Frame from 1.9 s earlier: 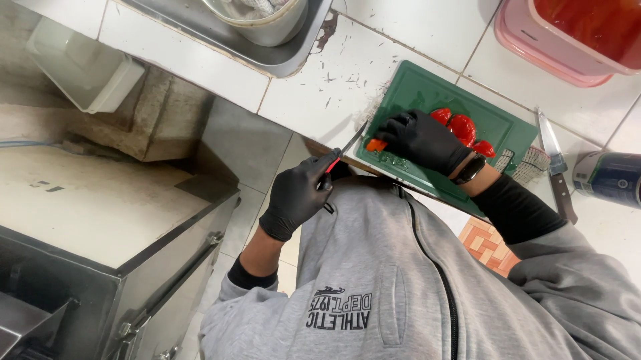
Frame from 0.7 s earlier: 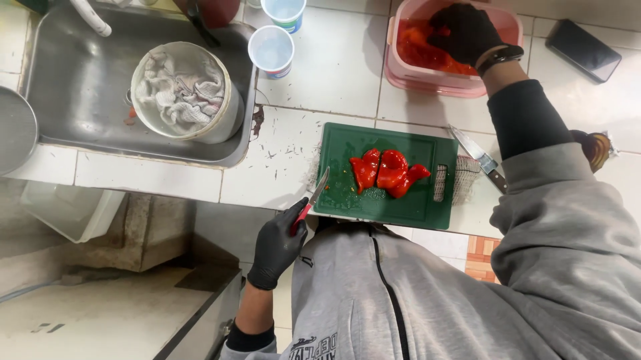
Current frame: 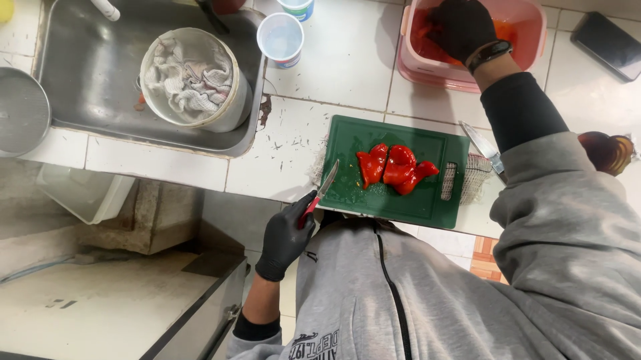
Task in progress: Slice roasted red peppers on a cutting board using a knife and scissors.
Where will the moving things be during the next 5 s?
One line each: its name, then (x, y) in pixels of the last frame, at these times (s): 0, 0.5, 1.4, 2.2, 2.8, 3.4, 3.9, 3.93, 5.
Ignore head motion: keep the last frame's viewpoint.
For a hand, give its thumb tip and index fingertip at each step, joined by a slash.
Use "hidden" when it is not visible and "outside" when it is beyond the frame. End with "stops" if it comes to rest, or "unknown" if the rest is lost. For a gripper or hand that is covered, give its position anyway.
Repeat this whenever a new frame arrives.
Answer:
small red-handled knife: (317, 197) (316, 193) (331, 185) (350, 190) (350, 192) (342, 208) (332, 215) (332, 215) (358, 183)
triangular roasted red pepper piece: (372, 165) (372, 165) (361, 180) (359, 172) (356, 172) (358, 172) (354, 173) (353, 173) (365, 173)
left hand: (310, 217)/(313, 191) (308, 214)/(312, 189) (324, 206)/(324, 179) (349, 223)/(348, 192) (347, 216)/(351, 191) (336, 239)/(341, 208) (325, 250)/(330, 221) (325, 249)/(330, 221) (354, 216)/(357, 183)
right hand: (430, 27)/(439, 23) (432, 58)/(433, 58) (364, 183)/(363, 166) (361, 193)/(368, 172) (358, 193)/(360, 171) (355, 192)/(362, 172) (352, 193)/(353, 170) (351, 193)/(354, 169) (373, 190)/(372, 173)

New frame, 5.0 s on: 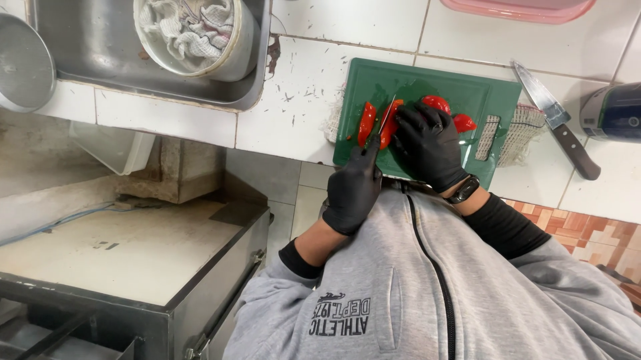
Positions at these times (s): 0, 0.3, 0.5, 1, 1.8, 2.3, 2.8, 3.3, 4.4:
small red-handled knife: (379, 135) (381, 134) (382, 133) (382, 138) (378, 155) (371, 172) (351, 182) (344, 183) (330, 178)
triangular roasted red pepper piece: (387, 122) (388, 120) (387, 119) (385, 121) (383, 123) (383, 124) (379, 125) (374, 120) (371, 122)
left hand: (373, 171)/(377, 134) (376, 171)/(382, 135) (374, 168)/(383, 134) (375, 170)/(383, 139) (375, 191)/(377, 154) (367, 202)/(373, 174) (343, 217)/(349, 190) (336, 212)/(340, 181) (325, 202)/(325, 171)
right hand: (395, 142)/(395, 123) (394, 140)/(395, 119) (393, 142)/(395, 121) (392, 146)/(394, 124) (383, 153)/(391, 119) (384, 153)/(391, 121) (395, 137)/(386, 120) (399, 140)/(391, 129) (387, 130)/(394, 123)

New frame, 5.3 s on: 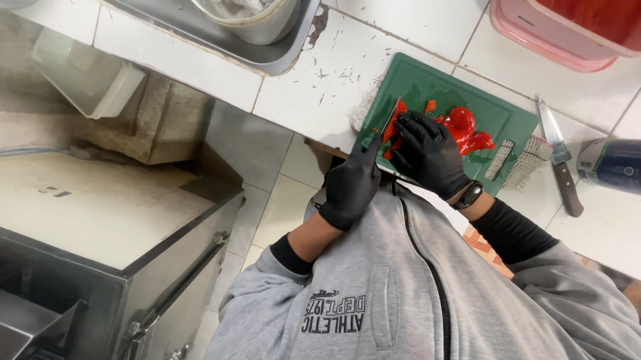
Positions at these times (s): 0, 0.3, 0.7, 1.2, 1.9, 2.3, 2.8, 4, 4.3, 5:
small red-handled knife: (381, 135) (389, 135) (388, 130) (386, 128) (385, 139) (379, 149) (369, 164) (348, 161) stops
triangular roasted red pepper piece: (394, 120) (393, 116) (391, 115) (386, 116) (388, 116) (387, 116) (385, 121) (397, 133) (393, 132) (393, 144)
left hand: (372, 167)/(379, 133) (379, 167)/(387, 133) (378, 159)/(385, 131) (380, 155)/(385, 130) (383, 168)/(388, 141) (376, 178)/(379, 149) (360, 196)/(368, 171) (339, 185)/(343, 156) stops
right hand: (394, 155)/(397, 125) (397, 147)/(401, 120) (394, 146)/(398, 118) (391, 141)/(393, 117) (390, 142)/(395, 115) (389, 142)/(396, 113) (402, 130)/(392, 110) (422, 135)/(425, 121) (404, 152)/(402, 143) (394, 134)/(401, 131)

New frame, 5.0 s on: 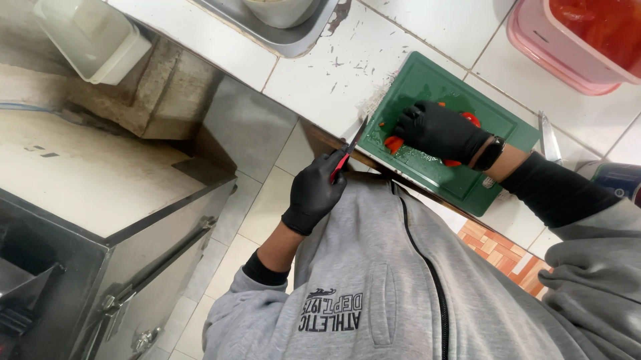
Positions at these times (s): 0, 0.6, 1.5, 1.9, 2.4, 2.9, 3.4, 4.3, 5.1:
small red-handled knife: (349, 151) (348, 150) (349, 152) (354, 151) (361, 154) (368, 152) (361, 152) (389, 151) (440, 161)
triangular roasted red pepper piece: (395, 142) (449, 99) hidden hidden hidden hidden hidden hidden hidden
large lobed roasted red pepper piece: (469, 122) (469, 122) (469, 122) (469, 122) (469, 122) (469, 122) (469, 122) (463, 147) (480, 141)
short roasted red pepper strip: hidden hidden (454, 112) (454, 112) (454, 112) (438, 122) (460, 100) hidden hidden
left hand: (340, 176)/(347, 144) (339, 173)/(347, 143) (341, 170)/(346, 144) (344, 173)/(351, 144) (349, 178)/(358, 149) (353, 175)/(365, 145) (347, 175)/(360, 144) (370, 172)/(386, 145) (416, 185)/(442, 164)
right hand: (397, 131)/(403, 130) (454, 112)/(445, 94) (574, 1)/outside (568, 18)/(577, 16) (583, 15)/(590, 13) (444, 116)/(449, 111) (463, 114)/(465, 98) (452, 156)/(471, 138) (444, 170)/(465, 150)

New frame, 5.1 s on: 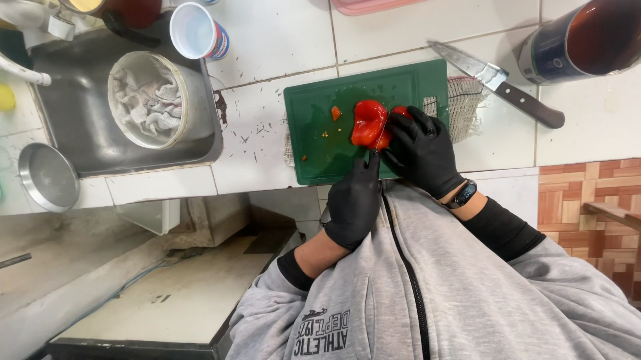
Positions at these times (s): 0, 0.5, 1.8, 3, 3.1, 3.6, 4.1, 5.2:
small red-handled knife: (373, 150) (370, 150) (338, 179) (346, 166) (338, 171) (334, 175) (350, 171) (363, 143)
left hand: (369, 182)/(375, 152) (360, 177)/(372, 151) (327, 206)/(335, 181) (342, 175)/(337, 178) (328, 191)/(338, 172) (321, 203)/(331, 177) (335, 198)/(346, 169) (352, 176)/(358, 147)
right hand: (386, 152)/(388, 126) (397, 130)/(395, 118) (399, 161)/(393, 139) (407, 162)/(412, 147) (404, 163)/(405, 146) (398, 148)/(392, 140) (385, 138)/(392, 115) (402, 129)/(392, 113)

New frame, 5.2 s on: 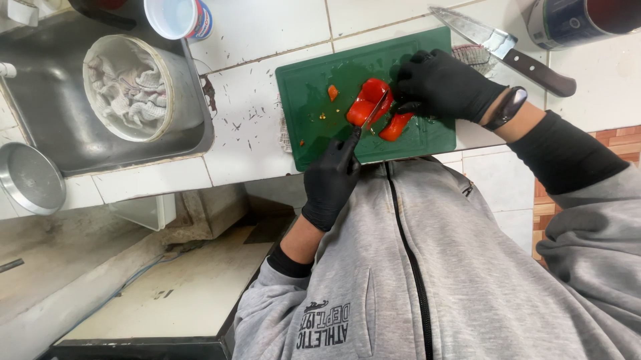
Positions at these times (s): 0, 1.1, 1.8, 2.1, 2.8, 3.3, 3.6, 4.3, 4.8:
small red-handled knife: (363, 127) (383, 134) (389, 131) (393, 128) (383, 141) (378, 146) (377, 147) (373, 153) (370, 154)
long roasted red pepper strip: (397, 125) (397, 113) (398, 113) (399, 112) (397, 115) (394, 116) (394, 116) (388, 115) (387, 118)
left hand: (353, 162)/(357, 132) (373, 165)/(385, 136) (377, 160)/(390, 133) (377, 160)/(393, 128) (375, 172)/(384, 143) (370, 181)/(378, 151) (370, 185)/(377, 153) (370, 188)/(373, 159) (367, 191)/(370, 165)
right hand: (403, 109)/(391, 93) (412, 135)/(412, 110) (407, 136)/(413, 112) (406, 135)/(412, 111) (408, 132)/(412, 110) (407, 130)/(409, 109) (400, 134)/(409, 109) (379, 150)/(390, 132) (377, 153)/(389, 135)

